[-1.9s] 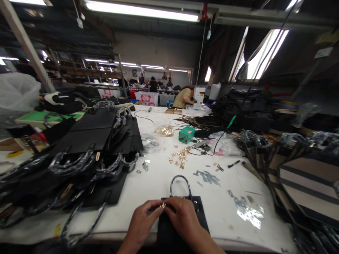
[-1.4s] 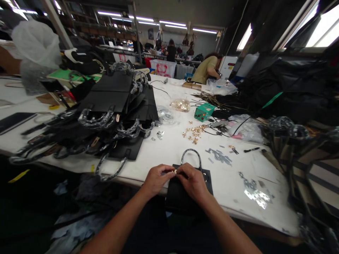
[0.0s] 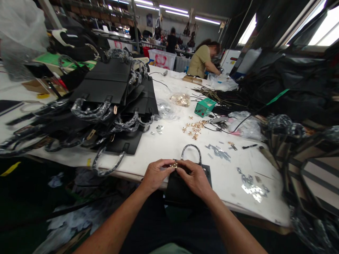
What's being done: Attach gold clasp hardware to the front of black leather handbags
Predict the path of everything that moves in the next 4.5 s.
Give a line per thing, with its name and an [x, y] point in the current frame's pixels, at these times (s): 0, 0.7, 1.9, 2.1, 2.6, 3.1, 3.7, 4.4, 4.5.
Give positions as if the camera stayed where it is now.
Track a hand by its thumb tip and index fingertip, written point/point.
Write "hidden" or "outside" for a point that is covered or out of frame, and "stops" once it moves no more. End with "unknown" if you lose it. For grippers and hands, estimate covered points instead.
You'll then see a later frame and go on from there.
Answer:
black leather handbag panel with handle: [185, 188] [185, 188] [191, 182] [192, 181] [194, 177] stops
small gold clasp piece: [174, 166] [182, 174] [203, 169] [204, 168] [205, 165] [201, 164] [197, 161] stops
left hand: [174, 168]/[175, 162] [180, 177]/[180, 172] [186, 164]/[174, 149] [193, 164]/[189, 160] [193, 158]/[195, 162] [190, 158]/[193, 161] stops
right hand: [179, 168]/[175, 162] [184, 177]/[182, 178] [207, 171]/[203, 166] [206, 170]/[202, 164] [208, 167]/[203, 160] [204, 165]/[200, 160] [200, 163]/[194, 161] [199, 163]/[194, 158] [200, 163]/[196, 159]

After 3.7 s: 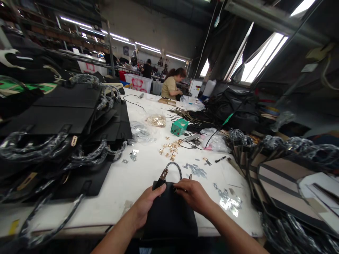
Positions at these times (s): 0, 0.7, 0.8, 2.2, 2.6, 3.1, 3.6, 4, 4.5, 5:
right hand: [178, 191]/[172, 189] [178, 190]/[172, 186] [178, 191]/[174, 186] [183, 187]/[179, 186] [182, 189]/[179, 188] [179, 191]/[175, 190] stops

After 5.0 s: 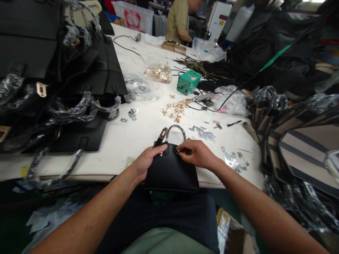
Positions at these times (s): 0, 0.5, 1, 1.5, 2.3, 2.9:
black leather handbag panel with handle: [172, 168] [171, 169] [170, 171] [169, 172] [174, 174] [176, 179]
small gold clasp piece: [177, 150] [177, 152] [177, 154] [174, 154] [176, 156] [179, 157]
left hand: [167, 148]/[173, 151] [167, 148]/[172, 151] [167, 150]/[170, 153] [167, 151]/[170, 153] [170, 156]/[169, 154] [171, 160]/[170, 156]
right hand: [183, 154]/[176, 152] [179, 158]/[174, 155] [177, 157]/[176, 155] [176, 158]/[174, 157] [178, 159]/[175, 157] [181, 163]/[176, 156]

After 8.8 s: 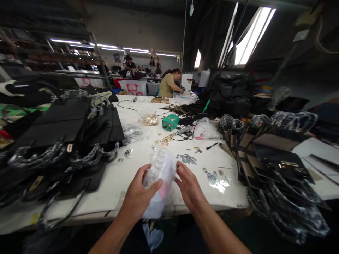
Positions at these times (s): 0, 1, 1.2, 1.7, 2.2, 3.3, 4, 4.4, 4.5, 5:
clear plastic bag of wrapped hardware: [159, 182] [148, 172] [147, 173] [151, 171] [148, 171] [148, 174] [155, 173] [152, 176] [152, 177] [151, 173]
left hand: [159, 179]/[152, 166] [145, 164]/[140, 157] [145, 165]/[136, 158] [143, 170]/[142, 163] [144, 165]/[143, 171] [138, 166]/[142, 171] [136, 164]/[143, 169] [137, 163]/[142, 170] [138, 163]/[142, 169] [137, 166]/[142, 171]
right hand: [180, 170]/[177, 163] [153, 169]/[158, 167] [154, 166]/[155, 166] [158, 154]/[156, 143] [137, 118]/[141, 121] [159, 163]/[155, 151] [174, 143]/[181, 141] [141, 165]/[146, 163] [139, 167]/[150, 163] [141, 152]/[151, 152]

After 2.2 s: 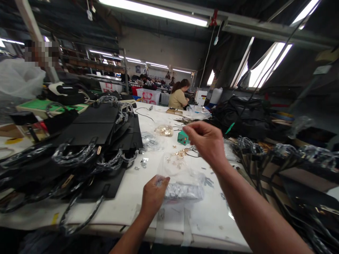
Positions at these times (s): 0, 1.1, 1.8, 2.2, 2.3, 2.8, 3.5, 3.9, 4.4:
clear plastic bag of wrapped hardware: [181, 188] [178, 190] [186, 191] [178, 192] [178, 193] [180, 189] [216, 190] [238, 173] [240, 144]
left hand: [170, 179]/[167, 184] [165, 179]/[166, 185] [164, 176]/[167, 183] [164, 175]/[165, 183] [164, 176]/[166, 182] [163, 179]/[165, 184] [198, 191]/[187, 169] [210, 182]/[204, 176] [203, 189]/[201, 189]
right hand: [183, 135]/[183, 137] [195, 182]/[190, 168] [212, 164]/[217, 162] [171, 179]/[174, 178] [169, 182]/[177, 178] [181, 168]/[186, 168] [217, 168]/[224, 176] [246, 148]/[242, 152] [260, 142]/[256, 143]

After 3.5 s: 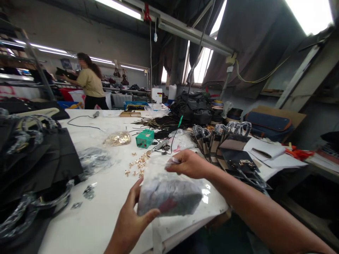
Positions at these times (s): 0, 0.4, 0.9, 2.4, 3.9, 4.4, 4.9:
clear plastic bag of wrapped hardware: [171, 193] [189, 166] [192, 135] hidden hidden [192, 152] [191, 152]
left hand: [154, 204]/[142, 182] [168, 184]/[165, 178] [164, 194]/[165, 193] [163, 197]/[166, 197] [165, 199]/[167, 200] [165, 199]/[166, 201] [179, 152]/[182, 156]
right hand: [165, 171]/[175, 176] [191, 141]/[190, 144] [204, 130]/[202, 131] unknown

